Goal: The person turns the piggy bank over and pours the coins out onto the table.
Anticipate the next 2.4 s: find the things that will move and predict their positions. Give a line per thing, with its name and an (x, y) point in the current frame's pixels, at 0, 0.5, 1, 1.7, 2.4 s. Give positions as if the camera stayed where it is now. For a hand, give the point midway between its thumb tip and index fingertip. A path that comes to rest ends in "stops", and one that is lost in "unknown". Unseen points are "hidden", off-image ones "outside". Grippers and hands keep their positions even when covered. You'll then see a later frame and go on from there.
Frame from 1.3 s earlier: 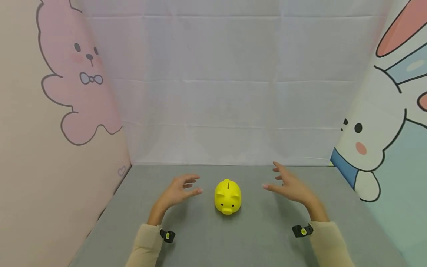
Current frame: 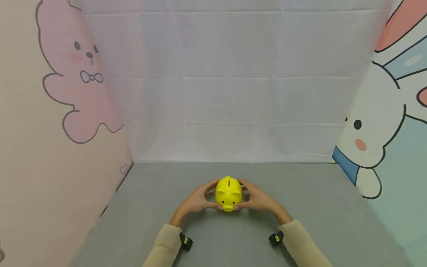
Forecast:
left hand: (220, 194) (221, 194) (222, 190) (223, 188) (224, 185)

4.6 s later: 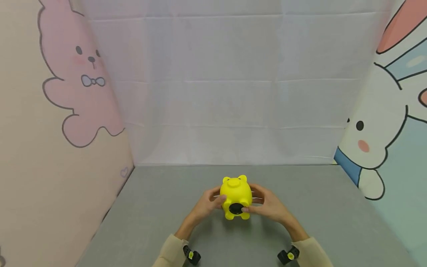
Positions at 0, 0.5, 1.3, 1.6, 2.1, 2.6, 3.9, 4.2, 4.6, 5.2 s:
yellow piggy bank: (236, 197) (237, 196) (237, 196) (238, 197) (238, 199) (239, 202) (240, 205) (242, 205) (242, 204) (244, 208)
round black piggy bank plug: (236, 208) (238, 205) (238, 200) (238, 201) (239, 198) (241, 198) (240, 196) (242, 198) (242, 196) (244, 199)
left hand: (228, 190) (228, 191) (229, 189) (230, 191) (227, 191) (233, 201) (235, 202) (237, 203) (237, 202) (238, 195)
right hand: (242, 196) (243, 196) (244, 198) (241, 199) (242, 198) (242, 200) (242, 202) (243, 203) stops

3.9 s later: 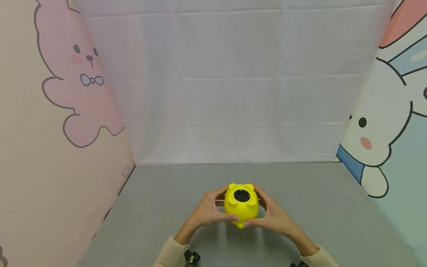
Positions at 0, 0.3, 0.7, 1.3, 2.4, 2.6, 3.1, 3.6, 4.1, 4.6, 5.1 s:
yellow piggy bank: (242, 205) (243, 205) (243, 203) (246, 207) (245, 213) (246, 215) stops
round black piggy bank plug: (242, 195) (244, 198) (244, 196) (246, 199) (245, 206) (246, 207) (244, 212) (244, 211) (244, 211) (244, 205) (229, 187)
left hand: (237, 202) (239, 202) (239, 201) (239, 195) (240, 204) (240, 203) (240, 208) (241, 210) (241, 208) (241, 201) (226, 185)
right hand: (244, 202) (245, 202) (245, 201) (247, 203) (246, 207) (247, 209) stops

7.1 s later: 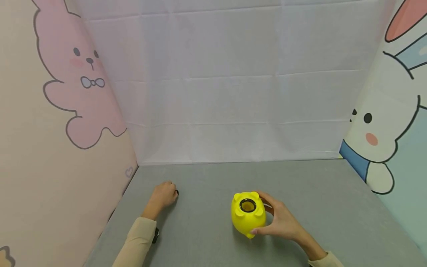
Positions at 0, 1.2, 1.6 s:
yellow piggy bank: (249, 214) (249, 208) (243, 206)
left hand: (172, 194) (207, 187) (230, 197)

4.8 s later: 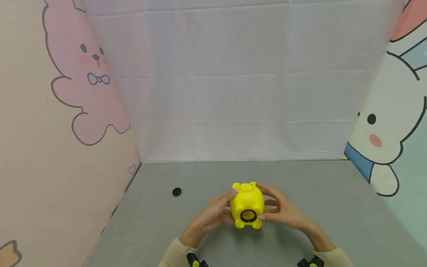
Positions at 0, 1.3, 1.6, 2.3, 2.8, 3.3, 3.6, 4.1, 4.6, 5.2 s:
yellow piggy bank: (248, 205) (249, 199) (247, 202) (246, 203) (245, 202) (244, 203) (244, 201) (244, 200) (244, 200) (242, 196)

